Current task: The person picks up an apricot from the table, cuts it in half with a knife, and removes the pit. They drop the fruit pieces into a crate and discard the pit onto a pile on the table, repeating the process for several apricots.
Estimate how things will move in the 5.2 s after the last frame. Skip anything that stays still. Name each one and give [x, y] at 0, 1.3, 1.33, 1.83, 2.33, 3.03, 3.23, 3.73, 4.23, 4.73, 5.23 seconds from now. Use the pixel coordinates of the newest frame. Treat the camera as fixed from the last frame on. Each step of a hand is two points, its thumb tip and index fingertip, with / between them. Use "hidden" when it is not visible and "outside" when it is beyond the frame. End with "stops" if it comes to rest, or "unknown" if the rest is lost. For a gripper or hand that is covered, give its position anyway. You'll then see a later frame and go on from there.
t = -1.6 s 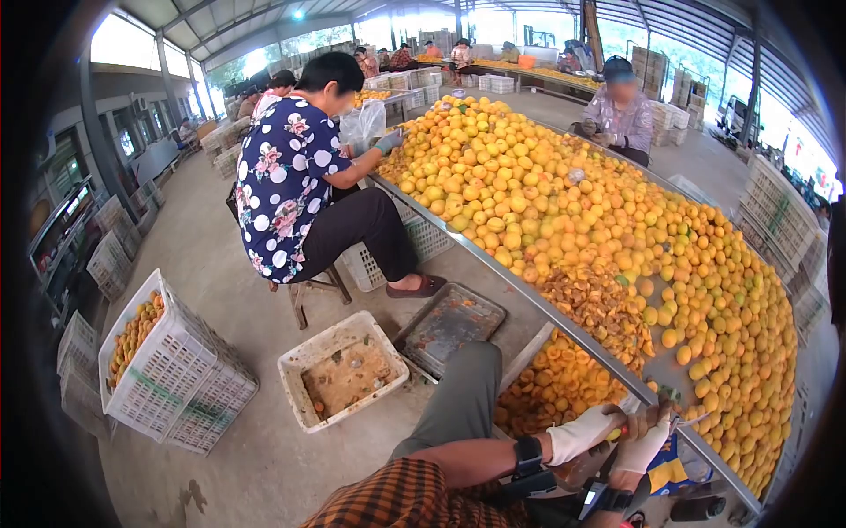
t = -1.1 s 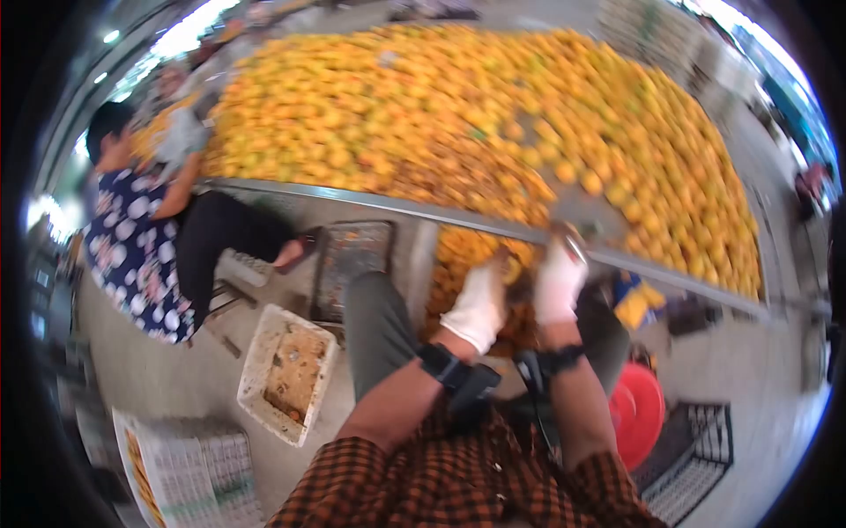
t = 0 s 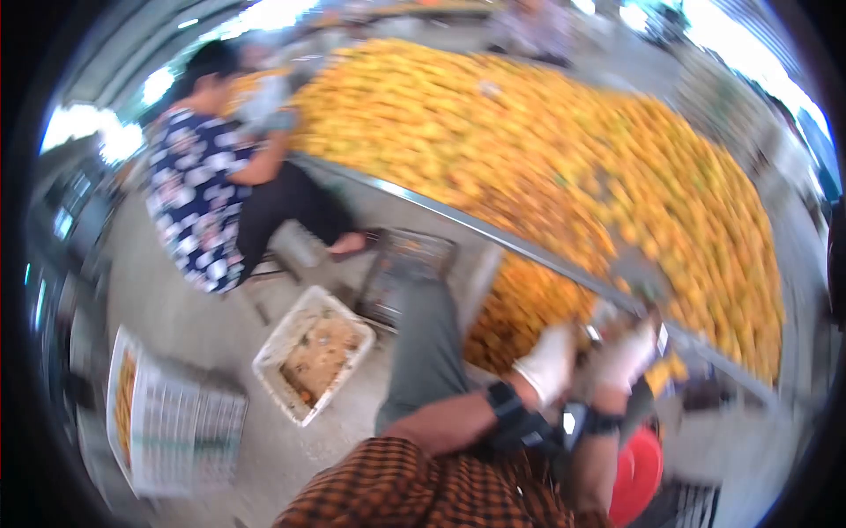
curved knife with red handle: [660, 338] [657, 333] [652, 335] [656, 337] [666, 333] [626, 331] [617, 331] [636, 355] [656, 318] [660, 358] [638, 369]
cut apricot: [582, 335] hidden hidden hidden [564, 331] [600, 326] hidden hidden hidden hidden hidden
yellow apricot: [631, 232] [631, 232] [631, 232] [631, 232] [631, 232] [631, 232] [631, 232] [634, 231] [639, 295] [620, 323] [616, 329]
left hand: [579, 322]/[589, 330] [576, 340]/[578, 337] [574, 341]/[578, 340] [581, 330]/[585, 345] [567, 343]/[579, 307] [564, 280]/[575, 272] [588, 222]/[576, 200] [638, 238]/[635, 223] [643, 267]/[643, 287] [613, 316]/[629, 318] [605, 314]/[631, 319]
right hand: [648, 306]/[641, 292] [633, 307]/[623, 298] [630, 308]/[619, 299] [639, 301]/[629, 311] [658, 314]/[648, 326] [613, 325]/[605, 331] [602, 325]/[598, 321] [620, 345]/[613, 341] [633, 312]/[646, 290] [628, 352]/[655, 321] [630, 379]/[637, 361]

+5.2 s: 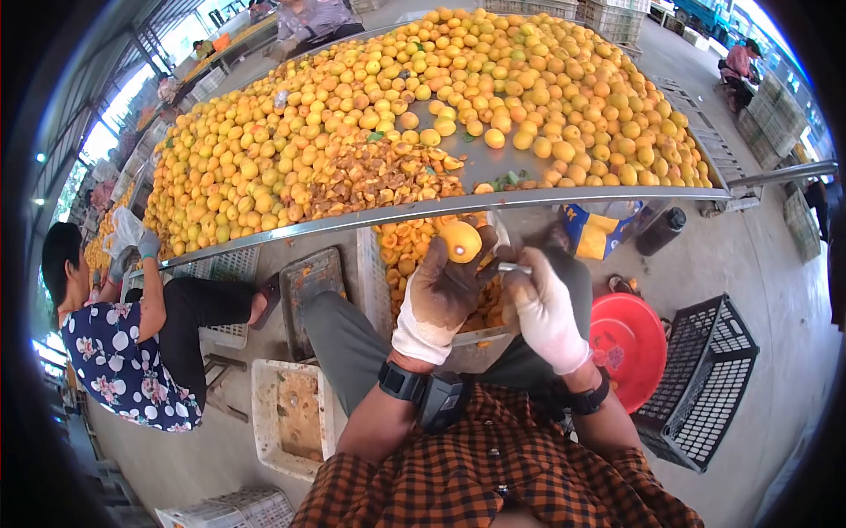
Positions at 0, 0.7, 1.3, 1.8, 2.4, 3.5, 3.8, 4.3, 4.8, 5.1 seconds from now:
curved knife with red handle: [513, 265] [492, 256] [496, 275] [502, 270] [572, 197] [539, 178] [533, 172] [503, 195] [477, 201] [476, 201]
yellow apricot: [459, 243] [476, 252] [474, 258] [481, 254] [475, 268] [466, 258] [461, 252] [452, 261] [419, 243] [427, 253]
left hand: [429, 240]/[468, 224] [452, 246]/[487, 237] [454, 251]/[474, 237] [476, 257]/[487, 241] [465, 252]/[483, 254] [445, 243]/[468, 244] [440, 240]/[466, 236] [440, 241]/[449, 238] [399, 234]/[417, 233] [410, 240]/[424, 247]
right hand: [509, 279]/[508, 258] [489, 281]/[492, 265] [499, 287]/[491, 277] [501, 284]/[497, 277] [571, 195]/[538, 198] [533, 171]/[507, 171] [540, 164]/[504, 164] [467, 191]/[457, 192] [444, 204]/[442, 206] [452, 194]/[453, 192]

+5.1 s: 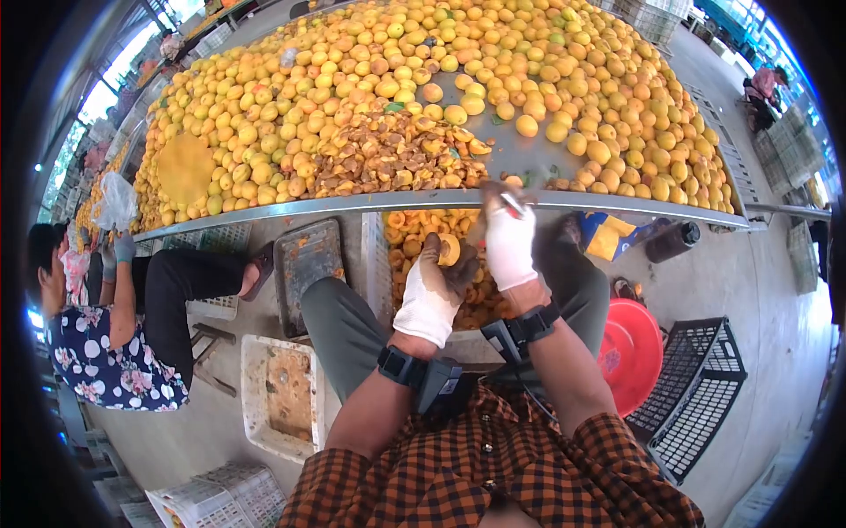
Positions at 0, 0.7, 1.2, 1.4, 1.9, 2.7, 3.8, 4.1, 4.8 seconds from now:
curved knife with red handle: [513, 202] [559, 224] [582, 236] [587, 242] [587, 232] [545, 235] [556, 264] [573, 258] [526, 252]
yellow apricot: [447, 249] [472, 272] [488, 280] [488, 276] [493, 267] [472, 260] hidden hidden hidden
yellow-orange apricot: [526, 125] [526, 125] [526, 125] [526, 125] [526, 125] [526, 125] [526, 125] [531, 126] [495, 232]
left hand: [430, 234]/[444, 243] [483, 282]/[477, 267] [482, 273]/[500, 264] [472, 260]/[491, 262] [487, 254]/[487, 246] [469, 256]/[479, 261] [516, 139]/[504, 120] [536, 130]/[537, 112] [488, 237]/[500, 219]
right hand: [487, 191]/[488, 188] [527, 199]/[515, 201] [548, 214]/[546, 217] [560, 212]/[553, 215] [563, 200]/[548, 202] [514, 228]/[508, 229] [535, 264]/[527, 268] [552, 256]/[542, 254] [496, 267]/[524, 216]

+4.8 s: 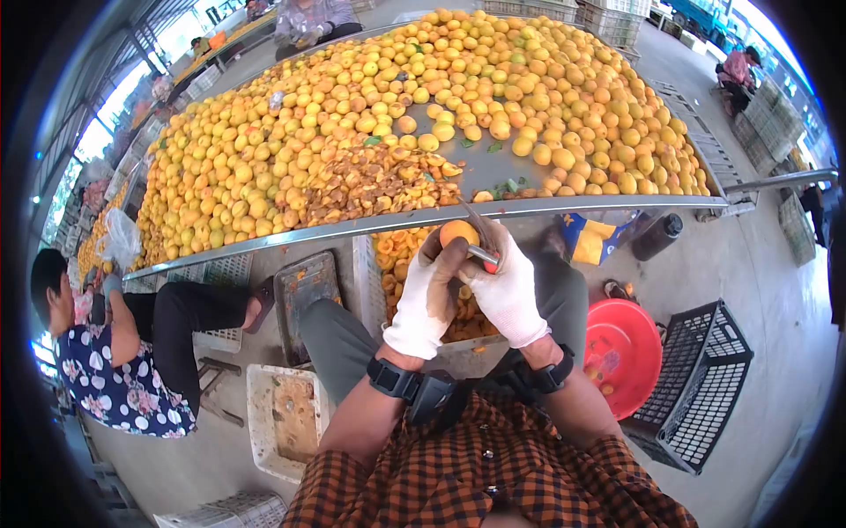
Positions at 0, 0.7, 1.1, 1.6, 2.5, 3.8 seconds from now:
curved knife with red handle: [485, 248] [477, 271] [485, 276] [495, 280] [489, 279] [586, 213]
yellow-orange apricot: [459, 236] [456, 254] [468, 259] [480, 263] [478, 271] [481, 288]
left hand: [447, 237]/[461, 224] [427, 252]/[467, 244] [439, 257]/[480, 251] [452, 259]/[492, 256] [473, 276]/[485, 255] [470, 270]/[490, 274]
right hand: [460, 264]/[480, 218] [471, 294]/[477, 274] [478, 298]/[487, 279] [488, 302]/[499, 282] [490, 306]/[486, 297] [578, 214]/[542, 213]

